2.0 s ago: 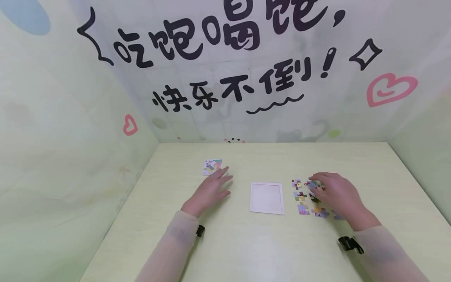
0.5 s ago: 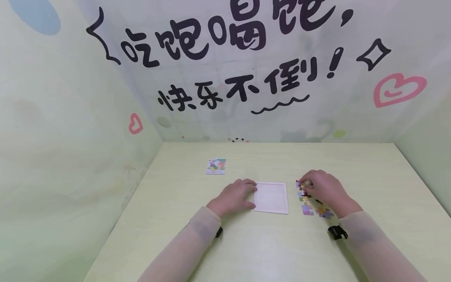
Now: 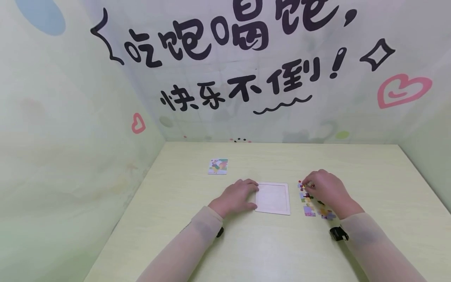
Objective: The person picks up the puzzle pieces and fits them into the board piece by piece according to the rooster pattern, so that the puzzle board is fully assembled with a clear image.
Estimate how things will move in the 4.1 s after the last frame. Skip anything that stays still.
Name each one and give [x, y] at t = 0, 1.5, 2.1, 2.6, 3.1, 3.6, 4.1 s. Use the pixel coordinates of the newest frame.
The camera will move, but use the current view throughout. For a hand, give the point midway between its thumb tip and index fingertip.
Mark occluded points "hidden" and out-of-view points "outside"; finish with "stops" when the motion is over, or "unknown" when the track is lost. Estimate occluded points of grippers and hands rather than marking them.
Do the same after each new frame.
corner puzzle piece with rooster head: [302, 186] [281, 188] [273, 190] [267, 191] [263, 190] stops
right hand: [306, 189] [285, 192] [277, 193] [271, 194] [267, 193] stops

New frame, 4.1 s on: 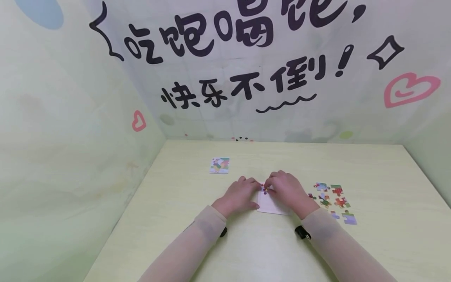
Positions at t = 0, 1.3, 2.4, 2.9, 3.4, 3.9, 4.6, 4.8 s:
right hand: [268, 191] [293, 194] [317, 193] [326, 190] stops

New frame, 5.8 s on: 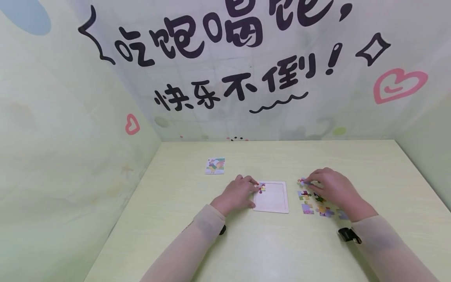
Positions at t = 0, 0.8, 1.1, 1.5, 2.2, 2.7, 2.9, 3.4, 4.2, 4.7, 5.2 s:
blue and green edge puzzle piece: [304, 182] [288, 183] [281, 186] [274, 186] [270, 187] stops
right hand: [309, 188] [294, 189] [288, 190] [279, 190] [275, 190] [272, 192] [273, 192] [272, 192] [278, 191] [288, 191] [303, 190]

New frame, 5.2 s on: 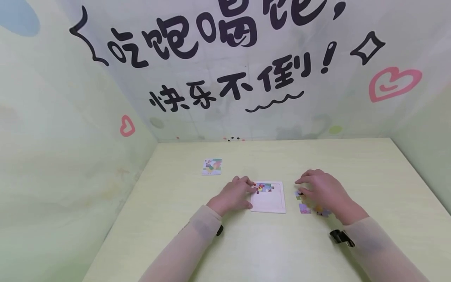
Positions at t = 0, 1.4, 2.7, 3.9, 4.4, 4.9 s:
red and green corner puzzle piece: hidden [329, 184] [329, 183] [318, 183] [311, 183] [305, 183]
right hand: [300, 189] [331, 184] [332, 187] [320, 186] [313, 187] [308, 188]

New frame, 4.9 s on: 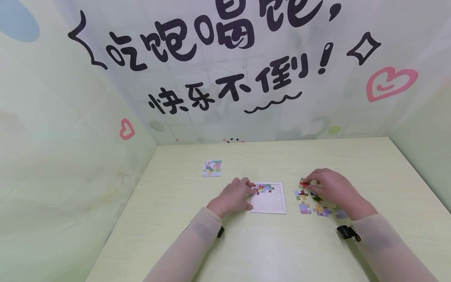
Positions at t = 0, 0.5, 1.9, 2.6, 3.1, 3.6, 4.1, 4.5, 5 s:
red and green corner puzzle piece: [304, 183] [299, 186] [279, 189] stops
right hand: [307, 187] [301, 190] [282, 193] [279, 192] [279, 193] [282, 192] [289, 192] [297, 194] [302, 197]

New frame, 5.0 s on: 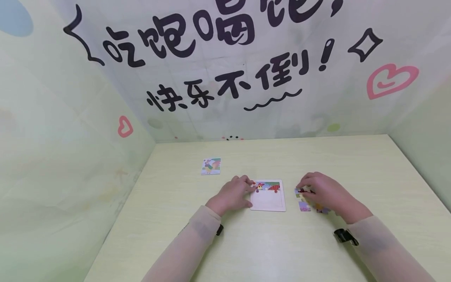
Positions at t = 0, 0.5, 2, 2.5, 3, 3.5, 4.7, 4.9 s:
green and yellow edge puzzle piece: [300, 193] [300, 193] [297, 190] [292, 190] [284, 191] [272, 193] [258, 194] [258, 194]
right hand: [302, 195] [303, 196] [299, 195] [295, 195] [287, 195] [275, 197] [261, 198] [261, 198]

